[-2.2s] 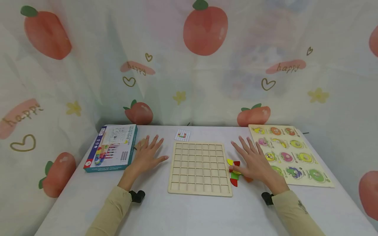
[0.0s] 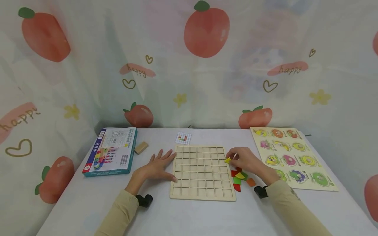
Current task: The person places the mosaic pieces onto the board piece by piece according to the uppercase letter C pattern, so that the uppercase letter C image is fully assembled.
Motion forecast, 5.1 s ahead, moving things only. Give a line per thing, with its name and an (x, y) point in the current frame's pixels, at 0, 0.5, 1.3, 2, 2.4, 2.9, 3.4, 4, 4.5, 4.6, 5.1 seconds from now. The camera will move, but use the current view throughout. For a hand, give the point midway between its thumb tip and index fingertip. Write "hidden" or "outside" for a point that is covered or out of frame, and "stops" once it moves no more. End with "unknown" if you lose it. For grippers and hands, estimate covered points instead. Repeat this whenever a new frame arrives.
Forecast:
yellow quarter-circle tile: (228, 161) (219, 156) (209, 155) stops
red square tile: (234, 173) (234, 173) (234, 173) (234, 173) (234, 173) (234, 173) (234, 173) (234, 173) (234, 173) (233, 171) (221, 161)
right hand: (234, 160) (225, 155) (213, 153) (213, 153) (220, 155) (233, 160) (239, 168) (238, 173) (238, 171) (238, 168) (226, 158)

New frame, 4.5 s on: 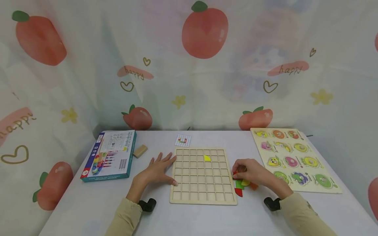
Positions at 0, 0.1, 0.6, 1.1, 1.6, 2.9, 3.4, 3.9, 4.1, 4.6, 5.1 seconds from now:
red square tile: (235, 176) (234, 174) (222, 164) (211, 157) (203, 156) (200, 159) stops
right hand: (239, 174) (239, 171) (227, 161) (219, 155) (211, 155) (221, 160) (236, 166) (246, 171) (247, 172) (247, 174) (250, 180)

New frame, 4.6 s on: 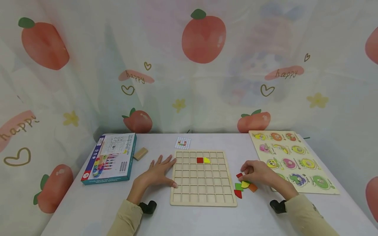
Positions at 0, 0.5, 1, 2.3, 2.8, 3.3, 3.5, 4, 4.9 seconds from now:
yellow quarter-circle tile: (245, 184) (244, 183) (244, 182) (206, 162) (198, 159) (193, 161) stops
right hand: (246, 175) (249, 181) (247, 182) (214, 161) (204, 157) (199, 158) (199, 158) (205, 156) (229, 166)

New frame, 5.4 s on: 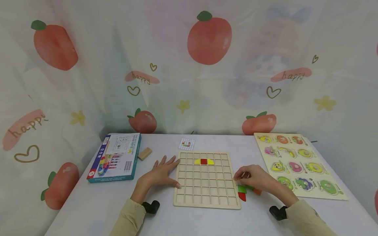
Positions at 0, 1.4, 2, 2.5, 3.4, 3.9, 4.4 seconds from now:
green square tile: (242, 189) (230, 182) (210, 169) (200, 166) (197, 168) stops
right hand: (242, 179) (234, 178) (216, 166) (209, 164) (208, 166) (225, 169) (246, 172)

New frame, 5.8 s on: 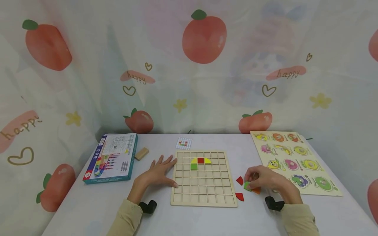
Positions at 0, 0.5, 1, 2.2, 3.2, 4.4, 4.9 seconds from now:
green square tile: (247, 186) (246, 184) (232, 171) (200, 170) (194, 173) stops
right hand: (252, 183) (250, 177) (239, 168) (208, 168) (205, 172) (245, 177) (243, 178)

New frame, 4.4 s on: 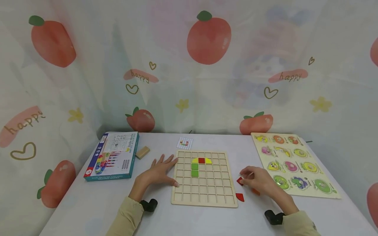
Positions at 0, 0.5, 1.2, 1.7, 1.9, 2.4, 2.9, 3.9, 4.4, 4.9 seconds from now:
red quarter-circle tile: (240, 181) (239, 182) (225, 174) (211, 182) (211, 182) (212, 181) (205, 178) (197, 184) (195, 181) (195, 180)
right hand: (246, 178) (244, 179) (229, 173) (220, 176) (218, 178) (217, 181) (209, 177) (202, 184) (201, 182) (203, 180)

